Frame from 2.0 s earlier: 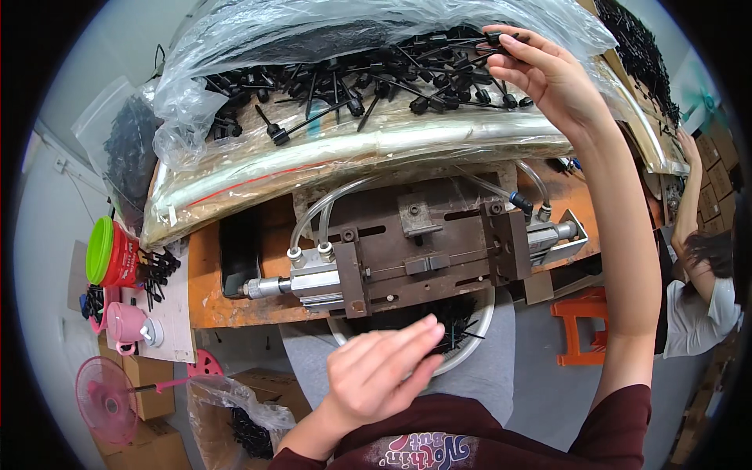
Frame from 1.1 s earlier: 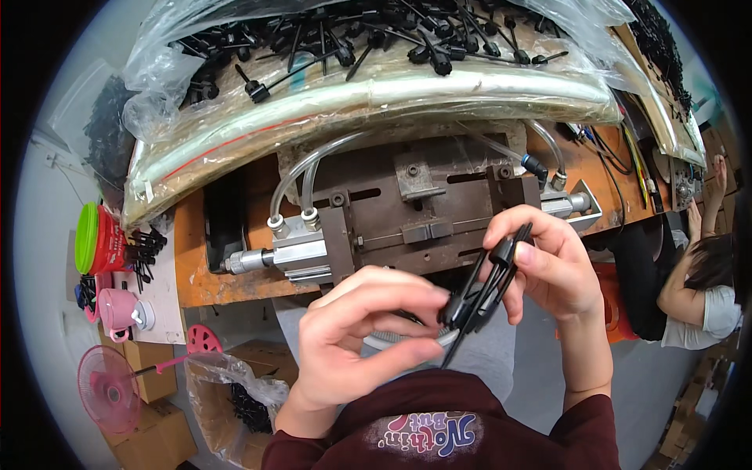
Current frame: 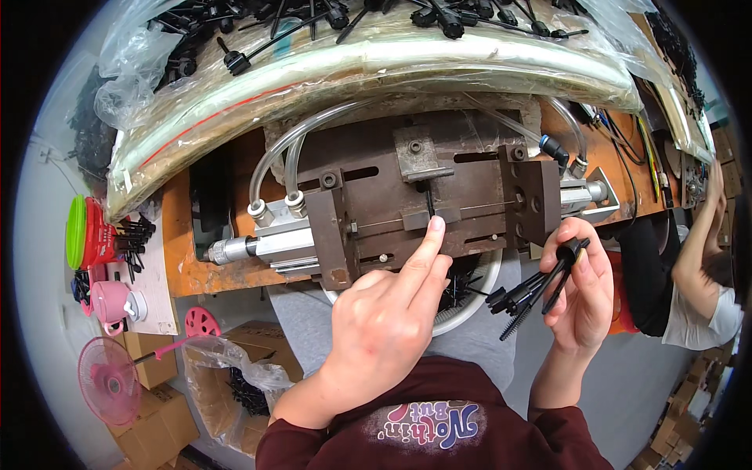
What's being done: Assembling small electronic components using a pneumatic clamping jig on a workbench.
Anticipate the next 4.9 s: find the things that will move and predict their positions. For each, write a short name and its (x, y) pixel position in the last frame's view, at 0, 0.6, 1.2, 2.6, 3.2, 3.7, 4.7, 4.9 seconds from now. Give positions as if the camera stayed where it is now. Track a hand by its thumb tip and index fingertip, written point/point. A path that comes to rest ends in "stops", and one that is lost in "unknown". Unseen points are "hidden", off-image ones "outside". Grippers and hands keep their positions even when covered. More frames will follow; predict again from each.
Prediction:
bunch of black plastic stems: (541, 282) (539, 266) (545, 267) (559, 243) (553, 273) (472, 278) (519, 257) (518, 252)
black plastic stem: hidden (464, 331) (428, 204) hidden hidden hidden hidden hidden
black plastic stem: hidden hidden hidden (435, 223) (428, 203) hidden hidden hidden
black plastic stem with knob: hidden hidden hidden hidden (460, 314) (428, 388) (420, 297) (404, 311)
left hand: (432, 290)/(436, 265) (462, 380)/(460, 342) (435, 276)/(435, 262) (445, 305)/(446, 282) (442, 284)/(439, 261) (464, 328)/(467, 295) (429, 275)/(429, 257) (421, 294)/(425, 275)
right hand: (585, 249)/(555, 225) (581, 240)/(552, 210) (591, 244)/(564, 216) (598, 257)/(588, 220) (553, 304)/(576, 287) (491, 320)/(485, 307) (486, 329)/(513, 308) (489, 329)/(512, 309)

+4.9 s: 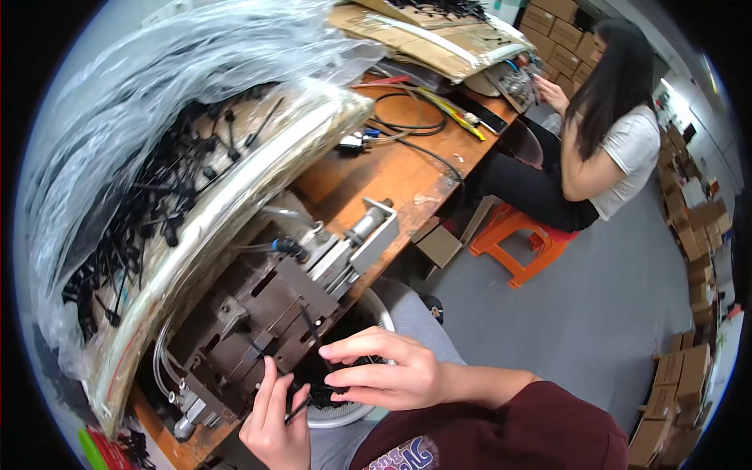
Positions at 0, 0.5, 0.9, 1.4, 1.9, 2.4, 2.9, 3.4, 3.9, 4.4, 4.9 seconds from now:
bunch of black plastic stems: (315, 335) hidden hidden hidden (317, 383) (329, 377) (312, 380) (331, 386) (334, 397) (340, 389) (342, 387)
black plastic stem with knob: (296, 410) hidden hidden hidden (307, 446) (318, 447) (306, 444) (299, 447) (315, 463) outside outside
left hand: (303, 391)/(289, 381) (325, 416)/(309, 392) (325, 416)/(308, 394) (328, 419)/(305, 393) (343, 422)/(308, 394) (354, 421)/(326, 407) (341, 420)/(313, 403) (336, 431)/(329, 419) (359, 438)/(338, 418) (373, 449)/(354, 434) (375, 445)/(356, 431)
right hand: (341, 393)/(332, 376) (347, 406)/(343, 390) (343, 419)/(339, 405) (339, 423)/(333, 410) (342, 423)/(334, 414) (347, 418)/(336, 411) (336, 416)/(320, 403) (328, 373)/(310, 360) (324, 361)/(317, 364) (325, 355)/(325, 369) (325, 353)/(324, 367)

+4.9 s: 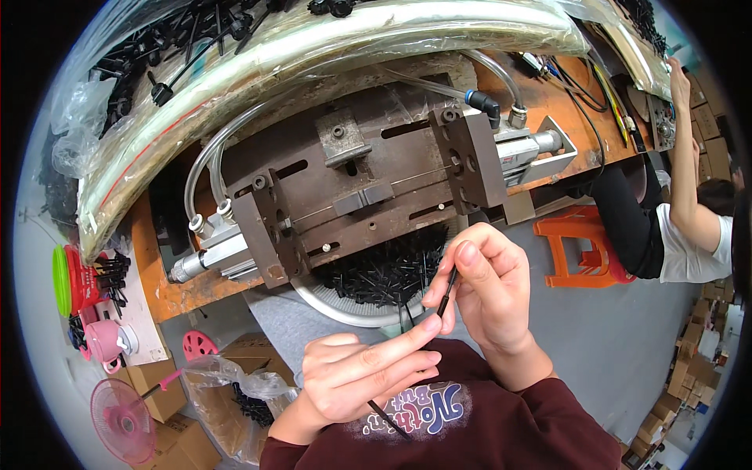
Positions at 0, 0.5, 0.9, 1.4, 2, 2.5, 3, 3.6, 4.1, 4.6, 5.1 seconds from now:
bunch of black plastic stems: (447, 296) (442, 302) (437, 299) hidden hidden hidden hidden hidden (376, 336) (425, 298) (439, 307)
black plastic stem with knob: (385, 417) (384, 417) (391, 416) (362, 394) (253, 317) (190, 361) (143, 318) (129, 252) (136, 247) stops
left hand: (430, 378)/(428, 355) (429, 379)/(424, 356) (426, 368)/(424, 350) (400, 345)/(391, 326) (288, 346)/(255, 332) (231, 377)/(194, 372) (161, 315)/(141, 306) (142, 247)/(135, 248) (311, 335)/(341, 333) (418, 317)/(442, 313) (423, 365)/(427, 341)
right hand: (464, 246)/(443, 262) (453, 261)/(437, 275) (447, 264)/(431, 269) (480, 250)/(459, 245) (392, 297)/(391, 278) unknown

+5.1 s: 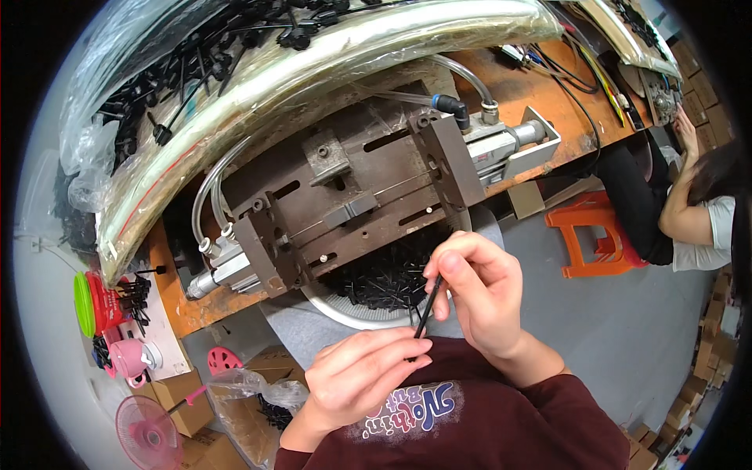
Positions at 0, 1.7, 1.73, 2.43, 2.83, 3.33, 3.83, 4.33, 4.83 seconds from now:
bunch of black plastic stems: (429, 305) hidden hidden hidden (418, 254) (417, 295) stops
left hand: (421, 362)/(421, 339) (137, 304)/(131, 306) (145, 303)/(139, 306) (154, 323)/(154, 316) (386, 369)/(356, 344) (413, 363)/(408, 343) (406, 359)/(404, 340) stops
right hand: (445, 257)/(431, 269) (516, 220)/(496, 235) (518, 220)/(498, 237) (491, 245)/(472, 248) (424, 256)/(406, 231) (427, 243)/(414, 256) (420, 250)/(409, 262) (423, 251)/(410, 257) (418, 262)/(407, 271)

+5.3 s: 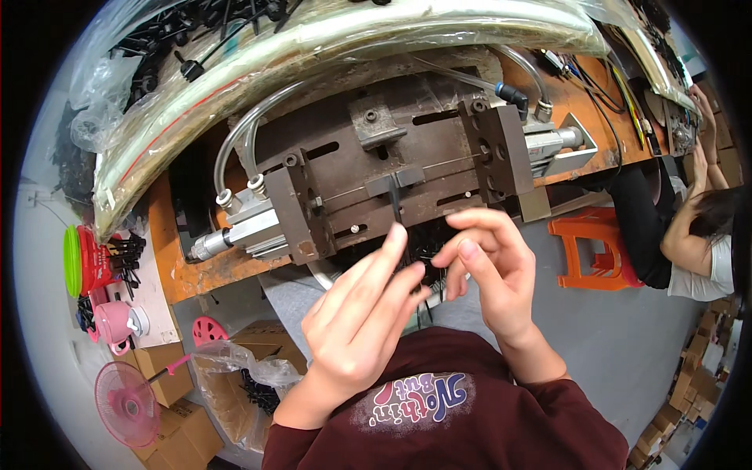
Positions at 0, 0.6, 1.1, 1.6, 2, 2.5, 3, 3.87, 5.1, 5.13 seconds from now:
bunch of black plastic stems: (395, 200) (389, 170) (379, 171) hidden hidden hidden hidden hidden hidden hidden
left hand: (420, 296)/(414, 269) (413, 251)/(408, 230) (406, 245)/(402, 230) (428, 335)/(430, 317) (399, 304)/(395, 291) (416, 319)/(418, 273) (421, 323)/(428, 279) (390, 315)/(381, 276) outside outside
right hand: (462, 245)/(453, 221) (466, 260)/(456, 253) (598, 199)/(589, 180) (684, 102)/(689, 100) (671, 103)/(679, 104) (673, 134)/(675, 131) (460, 301)/(462, 293) (405, 304)/(399, 292) unknown

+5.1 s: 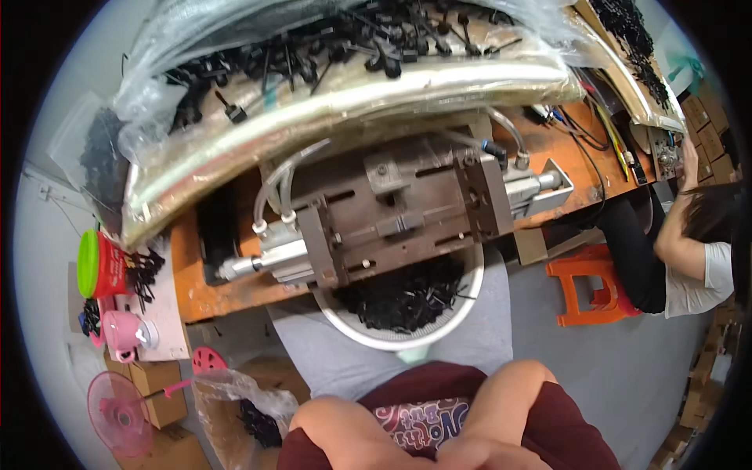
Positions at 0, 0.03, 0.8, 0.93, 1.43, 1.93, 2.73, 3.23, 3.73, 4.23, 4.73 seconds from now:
bunch of black plastic stems: hidden hidden (437, 45) (437, 45) (437, 45) (418, 48) (412, 47) (429, 33) outside (493, 123) (444, 247)
left hand: outside outside (417, 430)/(384, 406) (409, 421)/(374, 392) outside (367, 463)/(348, 449) (400, 372)/(391, 346) (398, 370)/(394, 345) (406, 371)/(400, 346) (404, 310)/(389, 270) (435, 308)/(423, 271)
right hand: outside outside outside (457, 440)/(506, 443) (463, 74)/(450, 58) (440, 53)/(398, 27) (436, 57)/(411, 42) (436, 45)/(432, 28) outside/(437, 0) (460, 136)/(450, 117) (442, 268)/(427, 238)

